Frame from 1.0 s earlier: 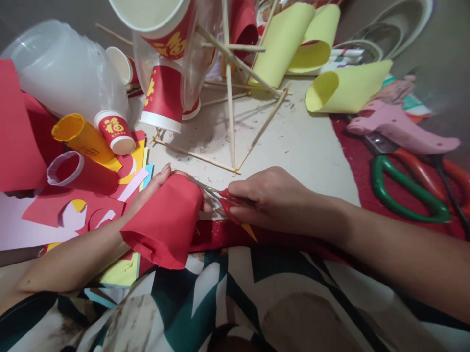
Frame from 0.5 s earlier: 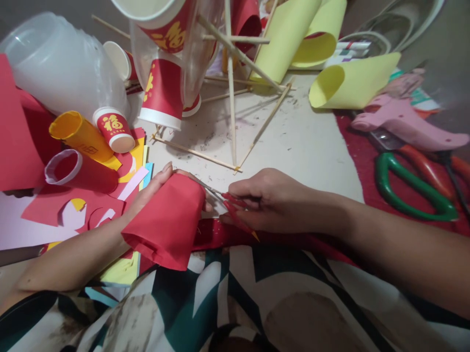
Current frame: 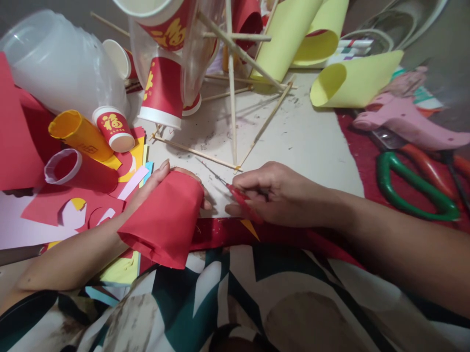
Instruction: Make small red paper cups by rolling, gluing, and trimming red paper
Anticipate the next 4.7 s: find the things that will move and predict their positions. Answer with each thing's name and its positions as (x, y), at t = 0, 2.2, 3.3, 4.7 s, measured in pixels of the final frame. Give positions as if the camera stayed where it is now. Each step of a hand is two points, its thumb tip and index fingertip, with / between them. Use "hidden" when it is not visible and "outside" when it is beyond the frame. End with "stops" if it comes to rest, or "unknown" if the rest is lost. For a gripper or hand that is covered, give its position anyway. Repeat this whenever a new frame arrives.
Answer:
red paper cup: (164, 219) hidden (180, 230) (179, 228)
small red-handled scissors: (231, 189) (226, 200) stops

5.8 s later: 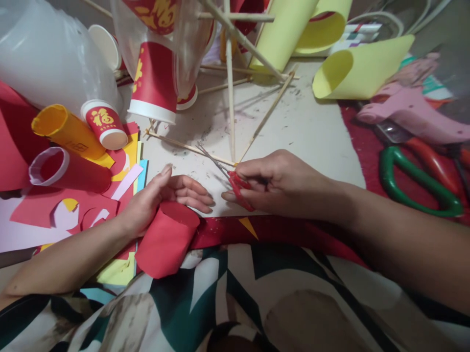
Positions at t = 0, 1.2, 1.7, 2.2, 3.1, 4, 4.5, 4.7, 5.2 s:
red paper cup: (167, 240) (148, 233) (152, 214) (156, 192) (164, 184) (116, 178) stops
small red-handled scissors: (231, 178) (231, 176) (230, 171) (267, 146) (251, 161) (220, 222) (208, 219) (208, 212) (219, 233)
left hand: (173, 161)/(206, 196) (164, 151)/(192, 189) unknown
right hand: (230, 195)/(259, 195) (220, 199)/(252, 200) (221, 195)/(249, 199) (236, 168)/(266, 186) (221, 190)/(256, 196) (222, 230)/(246, 235) (290, 227)/(261, 206) (231, 187)/(234, 197) (241, 252)/(243, 255)

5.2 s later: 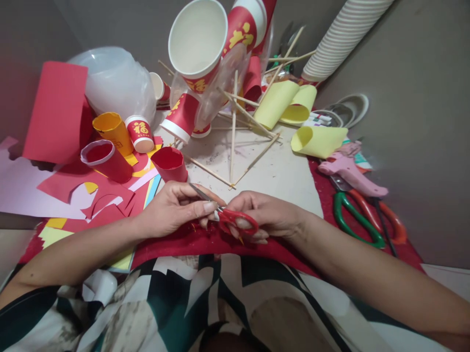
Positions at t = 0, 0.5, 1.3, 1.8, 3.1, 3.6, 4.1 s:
red paper cup: (170, 164) (177, 165) (173, 161) (183, 182) (200, 172) (190, 182) (189, 181)
small red-handled scissors: (223, 212) (248, 223) (244, 183) (259, 162) (245, 164) (244, 166) (235, 177)
left hand: (220, 206)/(226, 206) (183, 155)/(184, 171) (173, 180)/(173, 179) (177, 208)/(185, 203) (198, 190)/(203, 177) (160, 158)/(165, 152) (187, 176)/(183, 168)
right hand: (236, 226)/(236, 235) (264, 250)/(257, 244) (264, 188)/(247, 212) (247, 173)/(232, 178) (235, 168)/(223, 179) (233, 171)/(228, 187) (218, 192)/(219, 193)

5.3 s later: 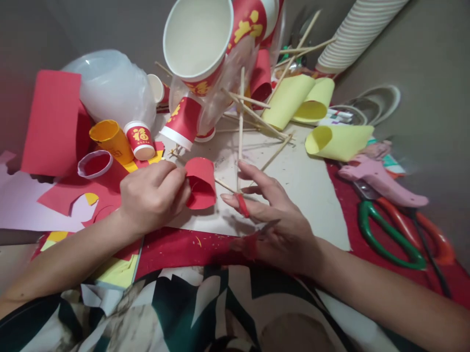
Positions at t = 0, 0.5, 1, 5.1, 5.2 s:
red paper cup: (199, 183) (222, 190) (207, 201) hidden (178, 232)
small red-handled scissors: (243, 208) (236, 231) (247, 225) (227, 217) (227, 216)
left hand: (183, 179)/(183, 178) (218, 190)/(208, 188) (177, 166)/(194, 175) unknown
right hand: (226, 234)/(216, 199) (232, 225)/(226, 198) (229, 237)/(228, 205) (233, 229)/(253, 237) (233, 228)/(254, 238)

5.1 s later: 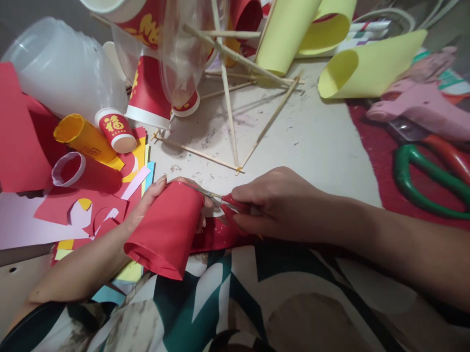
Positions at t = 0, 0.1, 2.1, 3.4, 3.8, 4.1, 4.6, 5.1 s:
red paper cup: hidden (166, 230) hidden (177, 233) stops

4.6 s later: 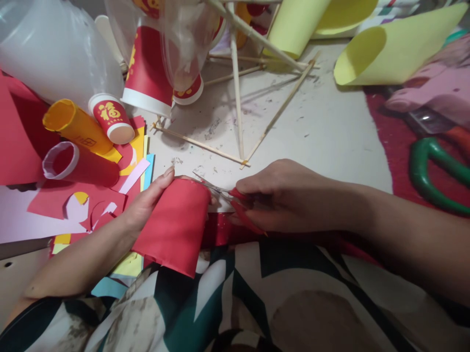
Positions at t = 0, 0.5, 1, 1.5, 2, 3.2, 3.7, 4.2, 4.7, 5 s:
left hand: (170, 171)/(187, 174) (175, 172)/(194, 184) (173, 171)/(188, 176) (176, 168)/(193, 185) (178, 168)/(203, 185) (179, 168)/(202, 182) (177, 170)/(195, 183) (181, 173)/(201, 192) (184, 173)/(202, 196) (179, 170)/(203, 192)
right hand: (238, 210)/(260, 215) (237, 212)/(256, 217) (239, 208)/(263, 214) (238, 212)/(261, 215) (236, 213)/(263, 216) (240, 214)/(270, 216) stops

